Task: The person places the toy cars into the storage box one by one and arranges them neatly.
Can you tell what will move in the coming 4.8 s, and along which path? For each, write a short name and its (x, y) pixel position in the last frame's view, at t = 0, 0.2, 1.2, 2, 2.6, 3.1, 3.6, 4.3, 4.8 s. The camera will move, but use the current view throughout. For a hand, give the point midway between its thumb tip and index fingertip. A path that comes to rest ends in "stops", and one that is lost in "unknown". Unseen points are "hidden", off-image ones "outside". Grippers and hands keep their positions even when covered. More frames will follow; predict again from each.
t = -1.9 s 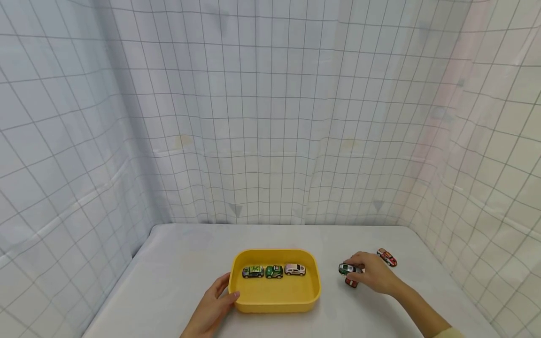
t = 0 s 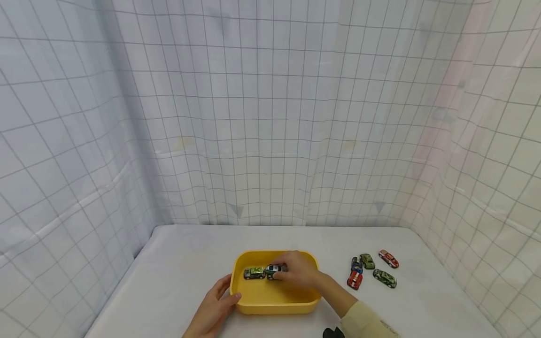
green and white toy police car: (275, 269) (269, 272) (254, 279) (253, 283) stops
right hand: (262, 272) (254, 275) (239, 280) (245, 278) (254, 275) (264, 272) (275, 266) (295, 259) (312, 256)

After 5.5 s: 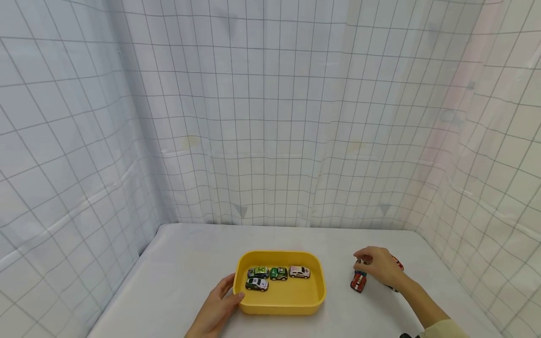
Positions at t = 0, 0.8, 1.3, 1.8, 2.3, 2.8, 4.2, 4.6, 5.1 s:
green camouflage toy car: (390, 281) (390, 281) (388, 279) (389, 277) (389, 271) (384, 264) (330, 257) (316, 260) (300, 265)
right hand: (345, 261) (369, 269) (375, 278) (375, 277) (374, 270) (367, 265) (315, 258) (301, 261) (285, 267)

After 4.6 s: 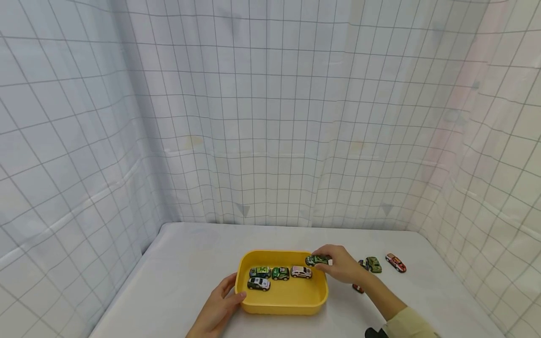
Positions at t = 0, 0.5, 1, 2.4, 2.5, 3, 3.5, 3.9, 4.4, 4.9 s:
green camouflage toy car: (318, 260) (302, 265) (289, 272) (282, 283) stops
right hand: (303, 261) (287, 266) (274, 275) (269, 280) (269, 279) (279, 271) (293, 264) (307, 261) (324, 262) (343, 270)

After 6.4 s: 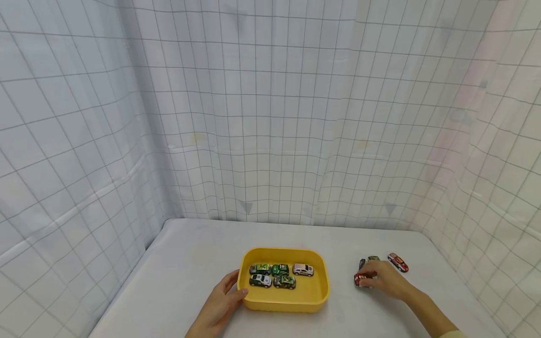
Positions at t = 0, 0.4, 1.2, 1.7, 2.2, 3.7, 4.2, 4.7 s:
red toy car with white stripe: (363, 280) (357, 273) (335, 263) (322, 264) (309, 267) (304, 279) stops
right hand: (348, 279) (342, 272) (320, 263) (306, 264) (295, 267) (290, 274) (296, 267) (302, 264)

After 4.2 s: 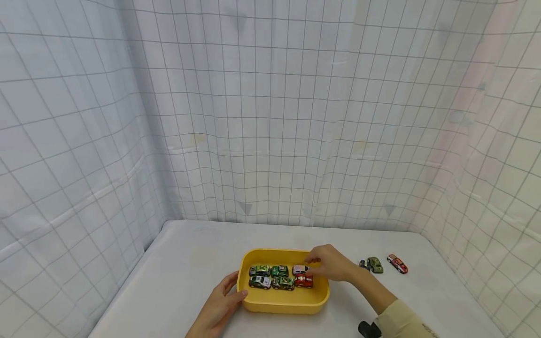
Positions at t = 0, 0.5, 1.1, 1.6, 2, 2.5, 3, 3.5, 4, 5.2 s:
orange-red and white toy race car: (397, 264) (397, 264) (397, 264) (397, 264) (397, 264) (397, 264) (397, 264) (398, 262) (398, 263) (375, 245)
right hand: (296, 269) (302, 265) (318, 260) (332, 258) (347, 254) (363, 251) (379, 253) (389, 260) (391, 262) (366, 246)

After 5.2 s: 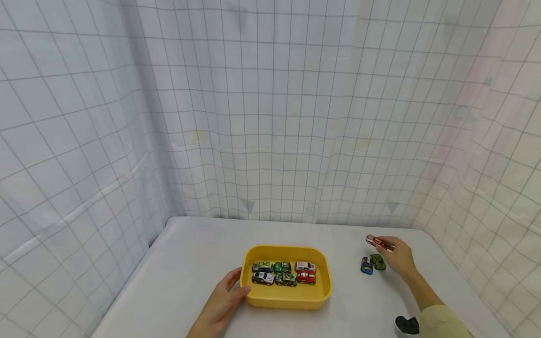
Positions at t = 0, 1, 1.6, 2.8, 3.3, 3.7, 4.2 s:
orange-red and white toy race car: (378, 242) (340, 243) (308, 250) (266, 275) (262, 285) (262, 289) (261, 290)
right hand: (369, 243) (330, 244) (299, 252) (257, 277) (254, 285) (253, 286) (257, 281)

